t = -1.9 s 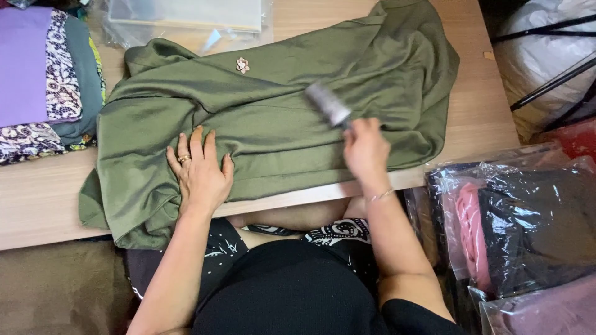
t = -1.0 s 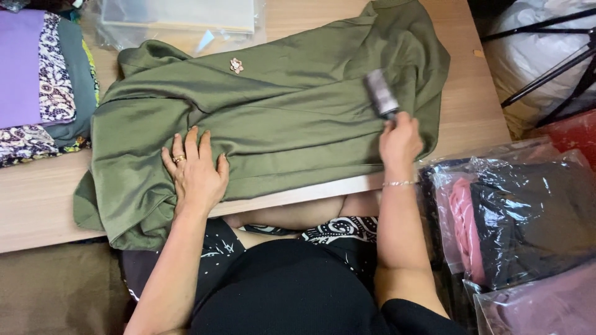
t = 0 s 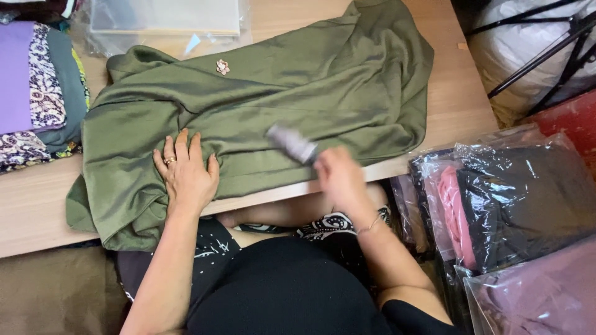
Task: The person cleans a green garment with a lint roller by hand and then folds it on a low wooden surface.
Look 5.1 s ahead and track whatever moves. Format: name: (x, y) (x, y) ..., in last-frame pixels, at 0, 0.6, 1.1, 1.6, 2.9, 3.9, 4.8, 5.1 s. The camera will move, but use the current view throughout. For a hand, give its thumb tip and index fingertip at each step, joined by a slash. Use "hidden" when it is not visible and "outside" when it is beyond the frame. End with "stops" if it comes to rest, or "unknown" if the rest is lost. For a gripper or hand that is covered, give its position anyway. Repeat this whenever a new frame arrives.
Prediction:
lint roller with gray handle: (300, 149) (335, 124) (366, 104) (285, 143) (285, 152) (350, 103) (338, 72) (251, 98)
right hand: (317, 165)/(321, 163) (347, 144)/(350, 145) (375, 123)/(380, 124) (304, 158)/(308, 154) (305, 166)/(308, 160) (361, 121)/(365, 120) (348, 92)/(352, 92) (271, 115)/(275, 113)

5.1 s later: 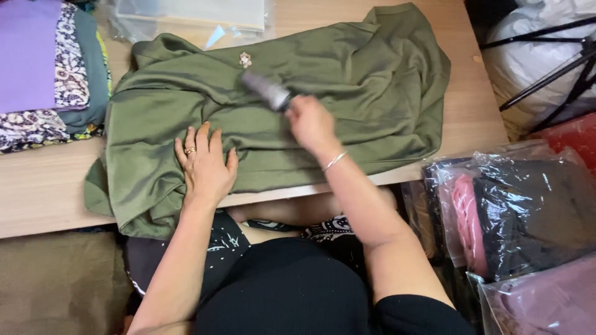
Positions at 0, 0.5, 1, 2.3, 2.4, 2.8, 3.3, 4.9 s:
olive green garment: (271, 114) (274, 115) (277, 122) (298, 107) (321, 109) (311, 113) (302, 103) outside
lint roller with gray handle: (274, 95) (307, 100) (363, 118) (269, 96) (230, 68) (115, 46) (115, 67) (115, 67)
left hand: (232, 154)/(218, 132) (256, 196)/(242, 154) (228, 176)/(230, 172) (218, 154)/(217, 124) (235, 158)/(237, 130) (243, 149)/(238, 124) (232, 148)/(240, 115) (105, 12)/outside
right hand: (290, 114)/(293, 112) (321, 116)/(324, 114) (361, 142)/(372, 135) (297, 146)/(293, 120) (265, 119)/(258, 95) (133, 79)/(136, 60) (251, 132)/(258, 109) unknown

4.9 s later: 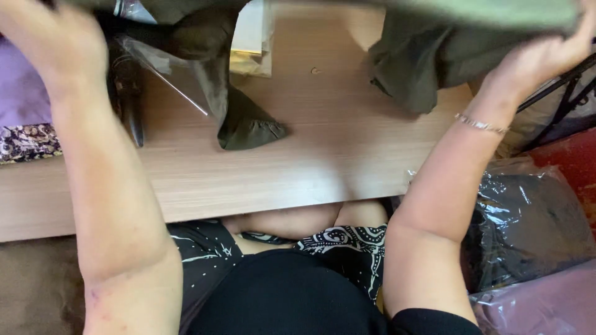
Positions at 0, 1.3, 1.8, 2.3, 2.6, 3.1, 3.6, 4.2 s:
olive green garment: (400, 28) (307, 121) (311, 122) (316, 115) (313, 121) (302, 123) (297, 122) (305, 107)
left hand: (118, 39)/(119, 23) (190, 174)/(182, 159) (229, 165)/(219, 137) (212, 144)/(217, 144) (217, 138)/(227, 138) (238, 191)/(229, 163) (170, 136)/(182, 138) (175, 102)/(177, 111)

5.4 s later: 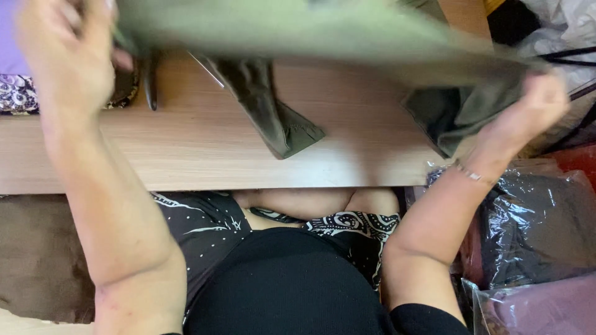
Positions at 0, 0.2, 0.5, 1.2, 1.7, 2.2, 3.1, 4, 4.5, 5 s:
olive green garment: (317, 37) (313, 92) (301, 94) (303, 96) (304, 92) (313, 95) (318, 92) (303, 72) (298, 90) (426, 10)
left hand: (120, 35)/(111, 44) (134, 108)/(131, 113) (150, 128)/(143, 141) (132, 109)/(125, 120) (105, 72)/(99, 91) (126, 92)/(110, 83) (165, 104)/(168, 97) outside/(102, 4) (129, 35)/(122, 44) unknown
right hand: (527, 83)/(520, 94) (405, 136)/(404, 136) (395, 126)/(398, 135) (314, 129)/(323, 113) (320, 138)/(316, 125) (346, 110)/(351, 99) (398, 117)/(394, 113) (390, 115)/(388, 98) (441, 72)/(443, 77) (557, 39)/(580, 9)

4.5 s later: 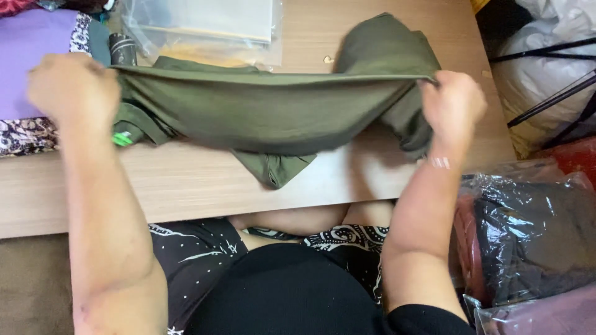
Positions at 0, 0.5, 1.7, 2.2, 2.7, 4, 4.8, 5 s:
olive green garment: (284, 107) (409, 17) (288, 95) (288, 95) (288, 89) (284, 85) (252, 92) (256, 99)
right hand: (429, 80)/(432, 84) (547, 41)/(568, 10) (287, 165)/(293, 139) (286, 168)/(298, 138) (353, 155)/(358, 126) (399, 106)/(399, 87) (421, 100)/(425, 99) (413, 102)/(408, 95)

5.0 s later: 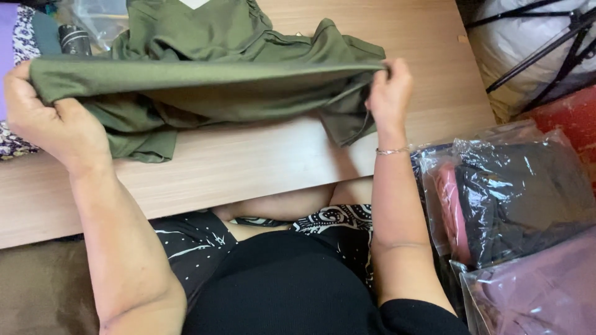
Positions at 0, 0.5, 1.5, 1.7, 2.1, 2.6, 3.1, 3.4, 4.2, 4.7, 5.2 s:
olive green garment: (219, 82) (218, 91) (230, 89) (226, 86) (230, 83) (227, 22) (234, 65) (227, 56) (240, 95) stops
left hand: (58, 107)/(49, 75) (81, 117)/(24, 89) (221, 141)/(217, 130) (210, 121)/(211, 108) (230, 121)/(233, 111) (186, 63)/(185, 52) (153, 115)/(156, 99) (127, 108)/(127, 90) (255, 131)/(253, 114) (257, 142)/(250, 116) (258, 142)/(250, 115)
right hand: (386, 72)/(381, 65) (326, 84)/(342, 91) (391, 71)/(383, 53) (381, 87)/(382, 68) (344, 118)/(348, 92) (361, 34)/(365, 10) (371, 119)/(366, 107) (402, 75)/(402, 54) (280, 139)/(283, 110) (313, 105)/(334, 84) (320, 95)/(345, 74)

